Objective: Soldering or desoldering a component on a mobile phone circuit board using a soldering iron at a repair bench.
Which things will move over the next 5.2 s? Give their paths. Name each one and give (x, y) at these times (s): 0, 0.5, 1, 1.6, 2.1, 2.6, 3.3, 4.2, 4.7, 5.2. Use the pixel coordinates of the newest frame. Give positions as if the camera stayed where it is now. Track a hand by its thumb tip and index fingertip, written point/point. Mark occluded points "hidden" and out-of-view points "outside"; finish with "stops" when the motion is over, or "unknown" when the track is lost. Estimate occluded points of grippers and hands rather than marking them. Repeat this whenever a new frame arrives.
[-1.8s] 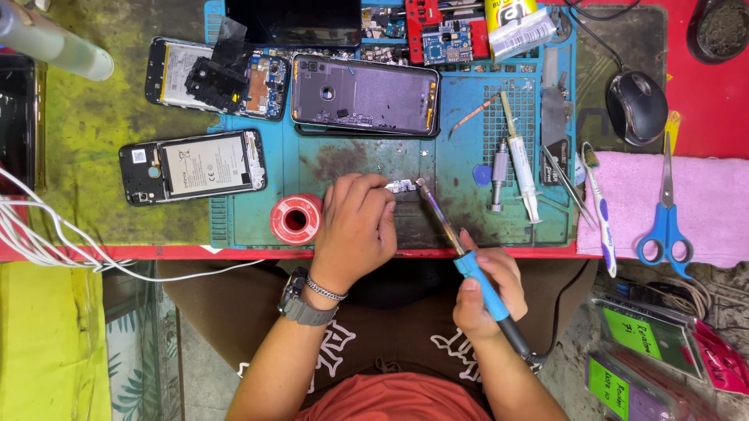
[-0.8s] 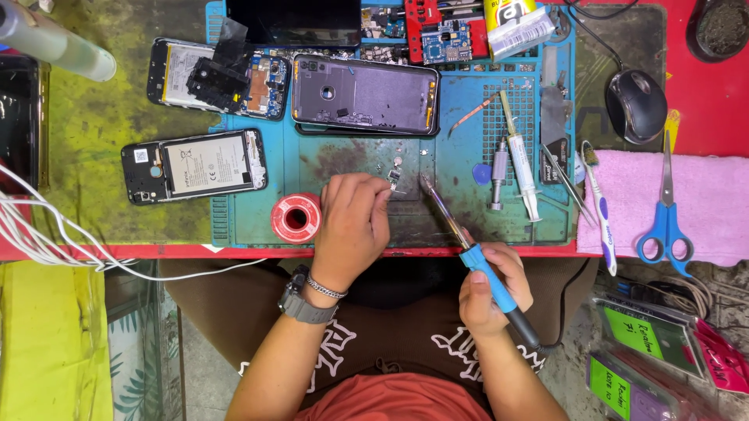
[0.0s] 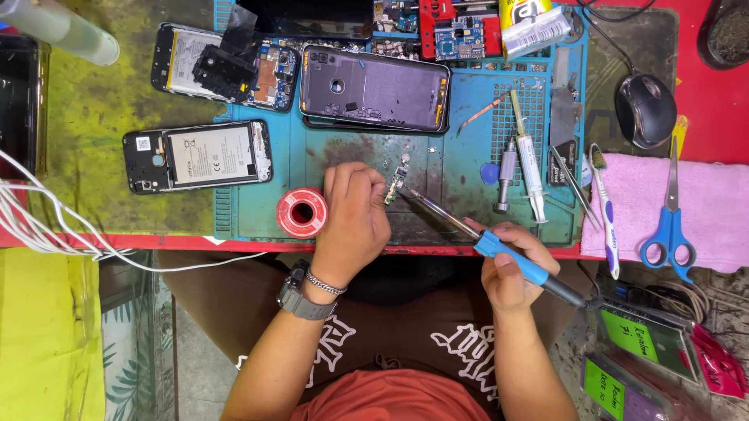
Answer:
blue-handled soldering iron: (495, 248) (495, 248) (494, 248) (495, 250) (481, 254) stops
right hand: (500, 253)/(497, 238) (500, 256)/(498, 237) (500, 256)/(498, 238) (497, 259)/(496, 239) (476, 260)/(479, 244) stops

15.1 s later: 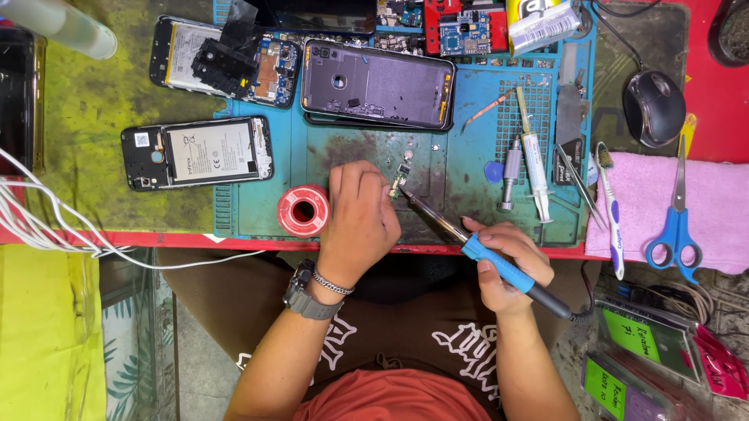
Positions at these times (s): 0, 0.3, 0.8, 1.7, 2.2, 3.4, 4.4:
blue-handled soldering iron: (482, 253) (481, 252) (485, 254) (484, 254) (485, 254) (498, 247) (499, 246)
right hand: (479, 258)/(481, 241) (478, 257)/(479, 242) (482, 260)/(482, 244) (480, 258)/(482, 243) (481, 260)/(483, 244) (502, 256)/(506, 239) (500, 256)/(505, 239)

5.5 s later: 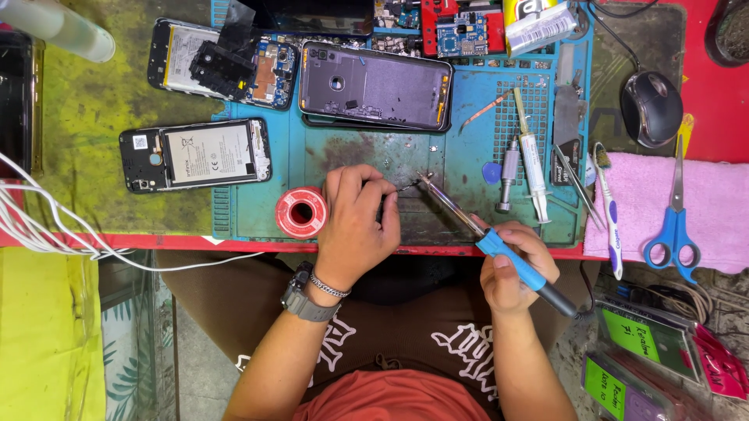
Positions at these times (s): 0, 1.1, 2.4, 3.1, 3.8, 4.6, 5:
blue-handled soldering iron: (497, 248) (496, 248) (495, 250) (483, 253) (482, 253) stops
left hand: (389, 194)/(390, 195) (391, 195)/(391, 195) (384, 190)/(385, 188) (376, 201)/(382, 190) stops
right hand: (500, 258)/(505, 240) (497, 259)/(501, 239) (495, 259)/(497, 241) (479, 257)/(482, 242) (477, 257)/(480, 241) (470, 261)/(472, 249) (473, 261)/(475, 248)

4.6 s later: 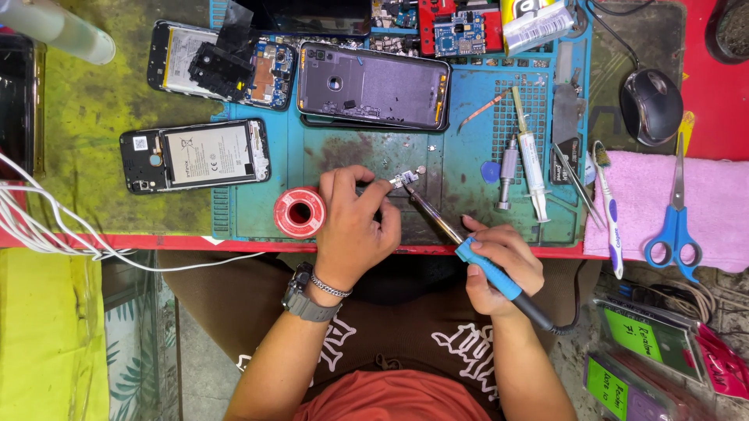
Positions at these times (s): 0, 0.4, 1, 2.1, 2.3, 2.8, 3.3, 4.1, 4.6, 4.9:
left hand: (379, 200)/(388, 190) (379, 199)/(387, 190) (379, 199)/(387, 190) (380, 197)/(379, 194) (382, 198)/(382, 197) (383, 199)/(383, 198) (383, 199)/(383, 198) (386, 201)/(386, 200) (387, 199)/(384, 199) (385, 195)/(378, 203)
right hand: (469, 262)/(470, 250) (472, 262)/(473, 248) (464, 266)/(464, 255) (485, 263)/(488, 249) stops

